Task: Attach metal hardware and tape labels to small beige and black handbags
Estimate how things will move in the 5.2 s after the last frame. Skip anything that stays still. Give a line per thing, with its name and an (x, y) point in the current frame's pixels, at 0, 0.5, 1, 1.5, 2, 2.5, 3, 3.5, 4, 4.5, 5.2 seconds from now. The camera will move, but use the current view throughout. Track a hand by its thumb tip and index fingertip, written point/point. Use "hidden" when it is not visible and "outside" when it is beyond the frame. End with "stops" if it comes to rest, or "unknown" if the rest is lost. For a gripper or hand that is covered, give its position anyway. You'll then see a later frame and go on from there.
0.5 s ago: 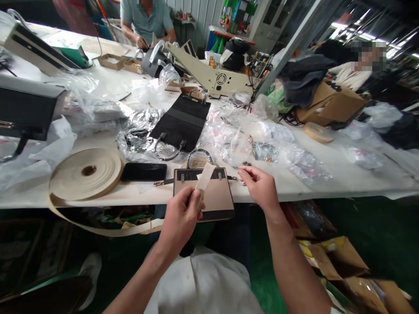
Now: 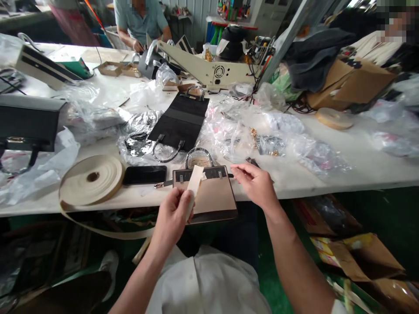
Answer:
beige handbag panel with black trim: (209, 194) (209, 194) (198, 197) (190, 200) stops
beige tape strip: (194, 182) (137, 179) (164, 165) (169, 167) (173, 167) (176, 166) (176, 166) (172, 167) stops
dark flat metal tool: (254, 164) (253, 162) (226, 176) (183, 173) (178, 174) (179, 173) (188, 173) (179, 174) (206, 187) hidden hidden
left hand: (189, 191)/(187, 203) (164, 185)/(155, 180) (177, 178)/(173, 184) (177, 180)/(172, 182) (177, 183)/(175, 181) (178, 183)/(177, 180) (179, 183)/(179, 177) (181, 182)/(177, 179) stops
right hand: (237, 170)/(234, 169) (251, 165)/(253, 163) (227, 151)/(229, 170) (175, 154)/(187, 171) (171, 150)/(181, 170) (173, 149)/(183, 170) (181, 134)/(193, 155) (175, 139)/(186, 162) (179, 161)/(196, 169) (185, 183)/(182, 179) (181, 179)/(181, 174)

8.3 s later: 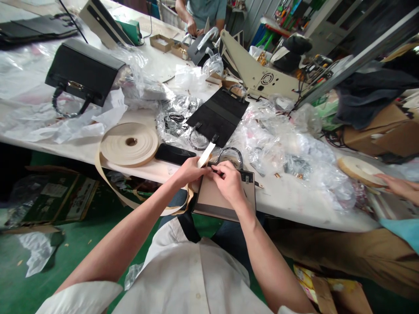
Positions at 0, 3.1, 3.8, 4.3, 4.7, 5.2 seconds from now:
beige handbag panel with black trim: (223, 194) (222, 196) (230, 192) stops
beige tape strip: (206, 155) (203, 153) (200, 156) (206, 161) (211, 165) (219, 172)
dark flat metal tool: hidden (227, 164) (224, 159) (286, 164) (268, 171) (274, 187)
right hand: (210, 172)/(210, 168) (249, 137)/(238, 160) (221, 137)/(217, 157) (274, 159)/(276, 168) (265, 165)/(269, 171) (250, 173)/(247, 164)

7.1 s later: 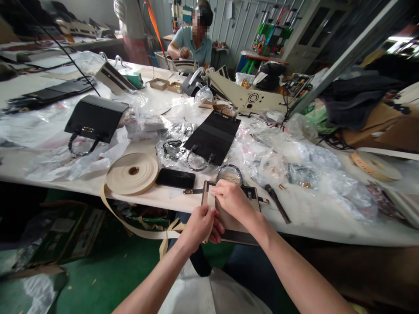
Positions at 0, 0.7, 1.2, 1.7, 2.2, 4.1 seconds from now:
beige tape strip: (211, 201) (219, 203) (242, 210) (250, 223) (253, 217) (254, 206)
left hand: (220, 203)/(218, 216) (227, 215)/(228, 231) (245, 220)/(244, 236) (264, 233)/(253, 244) (259, 221)/(260, 239) unknown
right hand: (215, 191)/(211, 197) (215, 187)/(216, 192) (250, 208)/(248, 208) (252, 218)/(252, 222) (258, 209)/(257, 213) (255, 194)/(249, 198)

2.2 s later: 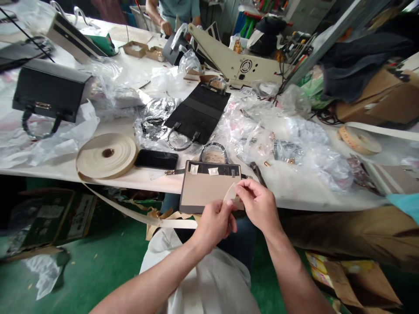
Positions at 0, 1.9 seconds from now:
beige tape strip: (230, 194) (234, 183)
right hand: (236, 186)/(236, 190) (235, 171)/(230, 176)

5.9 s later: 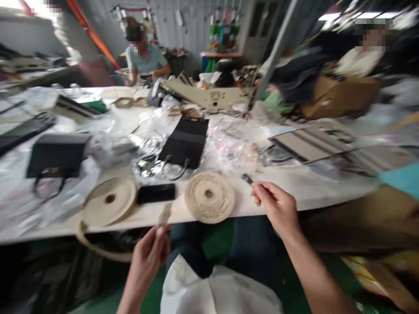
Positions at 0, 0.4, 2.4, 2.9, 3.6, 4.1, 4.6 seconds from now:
beige tape strip: (164, 216) (154, 245) hidden hidden hidden hidden hidden
flat black handbag panel with handles: (185, 142) (185, 142) (180, 145) (201, 136) (204, 202) (206, 200) (203, 197)
left hand: (170, 226)/(175, 234) (156, 254)/(165, 260) unknown
right hand: (251, 190)/(248, 190) (153, 246)/(158, 250) (192, 155)/(197, 158) (222, 126)/(222, 122) (222, 211)/(225, 201) (227, 226)/(232, 227) (212, 191)/(210, 186)

